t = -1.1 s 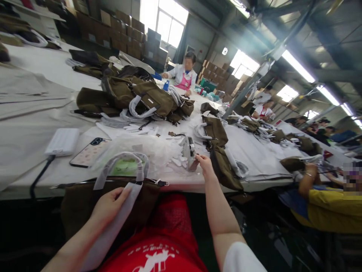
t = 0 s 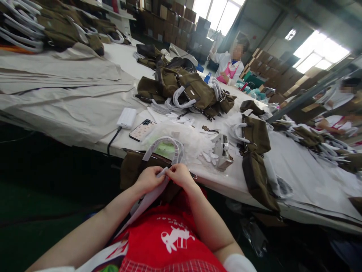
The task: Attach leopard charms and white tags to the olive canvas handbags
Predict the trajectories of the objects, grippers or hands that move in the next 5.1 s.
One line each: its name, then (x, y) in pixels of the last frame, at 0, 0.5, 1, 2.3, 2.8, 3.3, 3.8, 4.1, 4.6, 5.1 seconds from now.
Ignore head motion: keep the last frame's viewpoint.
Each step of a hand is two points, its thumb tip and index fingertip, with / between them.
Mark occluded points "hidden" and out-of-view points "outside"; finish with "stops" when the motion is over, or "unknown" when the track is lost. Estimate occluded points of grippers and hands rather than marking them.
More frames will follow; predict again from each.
white paper wrapping strip: (149, 196) (153, 193) (155, 191) (151, 177) (148, 182) (151, 180) (151, 183) (153, 184) (153, 184) (158, 184)
left hand: (166, 175)/(167, 176) (168, 172)/(169, 172) (161, 184)/(158, 185) (142, 180)/(142, 169) (145, 175)/(143, 179) (155, 173)/(155, 176) (155, 175)/(154, 178) (157, 177)/(156, 178) (159, 177)/(158, 177) (159, 179)/(162, 176)
right hand: (166, 171)/(169, 178) (169, 171)/(172, 182) (161, 180)/(163, 183) (159, 158)/(160, 161) (154, 162)/(156, 166) (163, 177)/(163, 177) (232, 156)/(231, 160) (231, 157)/(230, 159) (230, 166)/(230, 170) (189, 170)/(190, 174)

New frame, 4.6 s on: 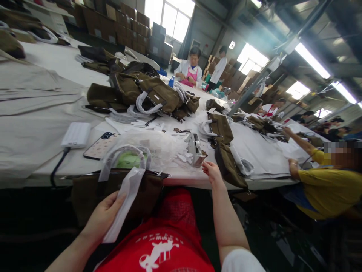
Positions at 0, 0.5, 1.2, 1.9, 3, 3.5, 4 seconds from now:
left hand: (130, 194)/(130, 194) (132, 196)/(136, 192) (128, 198)/(135, 191) (129, 195)/(134, 189) (130, 209)/(130, 206) unknown
right hand: (203, 161)/(204, 164) (164, 176)/(166, 180) (134, 191)/(143, 193) (134, 183)/(135, 183) (193, 152)/(194, 154) (201, 152)/(200, 155) (201, 167)/(202, 171)

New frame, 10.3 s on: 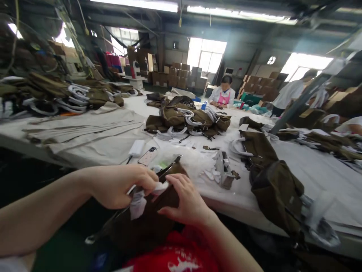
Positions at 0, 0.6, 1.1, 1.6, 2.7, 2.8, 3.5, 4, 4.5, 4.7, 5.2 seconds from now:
olive canvas handbag: (146, 215) (158, 217) (152, 219) (158, 215) (154, 216) (151, 214) (144, 223) (145, 213) (153, 217) (156, 215) (157, 218)
small green tag: hidden hidden hidden hidden hidden hidden (164, 169) (167, 177) hidden hidden hidden
right hand: (162, 206)/(169, 178) (176, 212)/(175, 217) (158, 231)/(153, 214) (154, 219)/(147, 222) (146, 221)/(148, 223) (143, 224)/(145, 226) (165, 170)/(166, 170) (166, 177)/(164, 174) (153, 209)/(153, 212) (161, 208)/(161, 208) (147, 219)/(149, 217)

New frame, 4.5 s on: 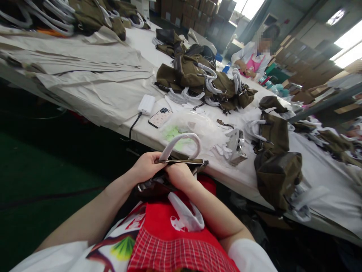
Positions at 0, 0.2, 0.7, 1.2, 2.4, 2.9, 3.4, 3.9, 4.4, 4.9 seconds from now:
olive canvas handbag: (169, 178) (171, 177) (172, 179) (179, 179) (178, 171) (176, 169) (178, 170) stops
small white tag: hidden hidden hidden hidden (218, 149) (230, 146) (241, 141) (244, 136) (248, 141) (253, 137)
left hand: (171, 163)/(170, 162) (174, 164)/(172, 163) (175, 169)/(172, 165) (173, 182)/(185, 176) (157, 170)/(164, 166) (158, 171)/(163, 166) (161, 174)/(166, 170) (162, 174)/(166, 171) (158, 172)/(165, 170) unknown
right hand: (167, 170)/(166, 172) (174, 171)/(173, 170) (162, 178)/(162, 176) (166, 176)/(169, 179) (224, 153)/(219, 150) (232, 150)/(229, 151) (241, 146)/(240, 147) (247, 135)/(242, 135) (253, 138)/(250, 140) (259, 132)/(256, 134)

